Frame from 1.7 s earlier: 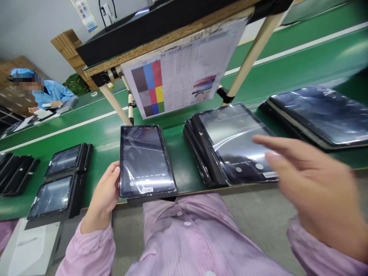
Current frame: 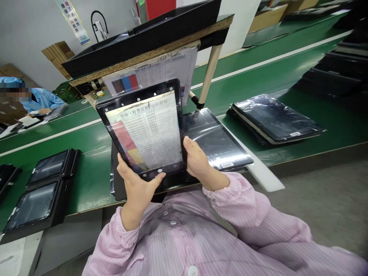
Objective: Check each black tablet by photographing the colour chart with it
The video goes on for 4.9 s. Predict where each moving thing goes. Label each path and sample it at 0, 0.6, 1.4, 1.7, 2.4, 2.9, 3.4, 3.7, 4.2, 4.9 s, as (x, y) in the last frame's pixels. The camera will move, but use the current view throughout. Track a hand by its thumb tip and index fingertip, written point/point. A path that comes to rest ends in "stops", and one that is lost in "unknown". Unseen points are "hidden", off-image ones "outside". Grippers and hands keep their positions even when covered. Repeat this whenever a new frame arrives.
black tablet: (145, 133) (142, 152) (134, 160) (133, 162) (115, 176) stops
black tablet: (214, 141) (214, 141) (214, 141) (214, 141) (214, 141) (216, 139) (178, 139) (150, 138) (144, 136) (147, 136)
left hand: (164, 171)/(118, 153) (113, 170)/(111, 156) (113, 161)/(116, 155) (107, 164)/(109, 156) (186, 183)/(177, 155) (201, 164)/(185, 149) (176, 164)/(157, 145) (157, 179)/(118, 159) (160, 177)/(113, 163) (164, 175)/(119, 162)
right hand: (183, 135)/(168, 141) (181, 143)/(166, 110) (152, 140)/(155, 135) (148, 146)/(148, 140) (230, 133)/(228, 124) (256, 126)/(241, 123) unknown

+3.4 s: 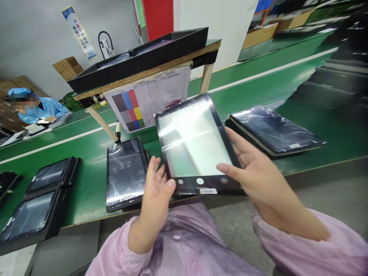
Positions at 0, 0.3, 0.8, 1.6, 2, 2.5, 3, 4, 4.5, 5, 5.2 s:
black tablet: (173, 151) (146, 150) (141, 148) (144, 147) (142, 147) (147, 159) (188, 163) (201, 155) stops
left hand: (171, 176)/(154, 156) (152, 192)/(115, 170) (156, 189)/(109, 175) (160, 187)/(115, 174) (164, 189)/(115, 174) (120, 180)/(121, 165) (153, 173)/(148, 160) (177, 170)/(171, 148) (113, 173)/(119, 166) (121, 177)/(128, 168) (127, 174)/(134, 167)

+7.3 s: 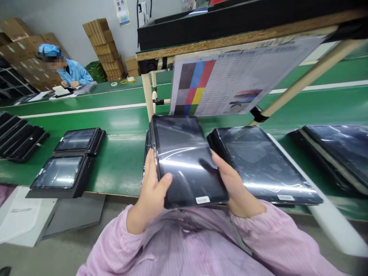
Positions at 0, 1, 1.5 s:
black tablet: hidden (284, 166) (250, 147)
black tablet: (186, 161) outside (344, 216)
right hand: (207, 154)/(199, 146) outside outside

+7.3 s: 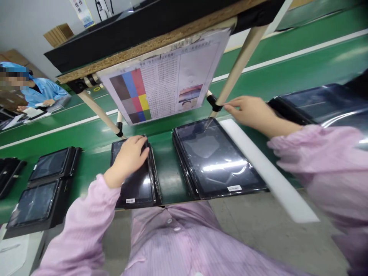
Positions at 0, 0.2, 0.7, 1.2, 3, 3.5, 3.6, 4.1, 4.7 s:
white foam strip: (266, 169) (266, 169) (266, 169) (266, 169) (196, 150) (197, 162) (195, 161) (263, 172) (353, 194)
left hand: (147, 148)/(146, 140) (146, 137)/(144, 137) (146, 138)/(146, 136) (121, 188)/(125, 178) (120, 206)/(128, 196) (123, 206)/(127, 195) (120, 206)/(125, 193) (188, 213)/(195, 203) (228, 194)/(230, 181)
right hand: (225, 107)/(224, 108) (209, 127)/(210, 117) (210, 129)/(216, 123) (245, 142)/(234, 143) (228, 170)/(213, 149) (226, 169)/(206, 159) (223, 166)/(204, 158) (282, 182)/(259, 169) outside/(338, 184)

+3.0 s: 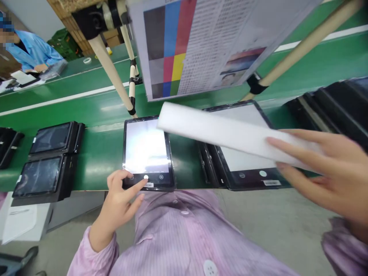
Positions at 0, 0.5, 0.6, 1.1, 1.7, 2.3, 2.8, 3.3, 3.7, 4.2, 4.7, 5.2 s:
black tablet: (148, 153) (148, 153) (148, 153) (148, 153) (148, 153) (148, 153) (143, 155) (144, 155) (144, 156) (183, 118) (189, 125) (190, 124)
white foam strip: (239, 136) (227, 150) (227, 149) (329, 170) outside (322, 142) (307, 168) stops
left hand: (138, 190)/(146, 181) (141, 191)/(145, 179) (140, 191)/(144, 178) (230, 209)/(240, 199) (273, 191)/(277, 177) (163, 192)/(170, 184) (140, 185)/(129, 161) unknown
right hand: (280, 164)/(268, 137) (267, 162)/(247, 149) (267, 159)/(246, 147) (348, 184)/(313, 165) outside (331, 173)/(351, 158) (294, 162)/(289, 144) (316, 155)/(320, 139) (251, 162)/(239, 141) (274, 157)/(228, 136) (272, 153)/(230, 147) (267, 156)/(231, 156)

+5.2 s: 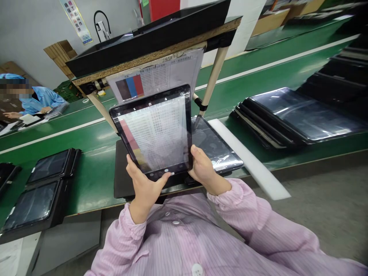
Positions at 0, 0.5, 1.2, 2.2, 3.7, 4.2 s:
black tablet: (155, 135) (154, 134) (150, 132) (150, 132) (136, 164) (136, 164)
black tablet: (214, 146) (214, 146) (214, 146) (214, 146) (214, 146) (205, 147)
left hand: (168, 170)/(127, 155) (166, 172)/(126, 156) (161, 175)/(123, 160) (158, 178)/(125, 158) (113, 165)/(105, 156) (197, 167)/(180, 150)
right hand: (190, 145)/(180, 151) (191, 147)/(178, 154) (186, 154)/(172, 156) (184, 153)/(171, 152) (229, 144)/(230, 137) (223, 138)/(224, 132)

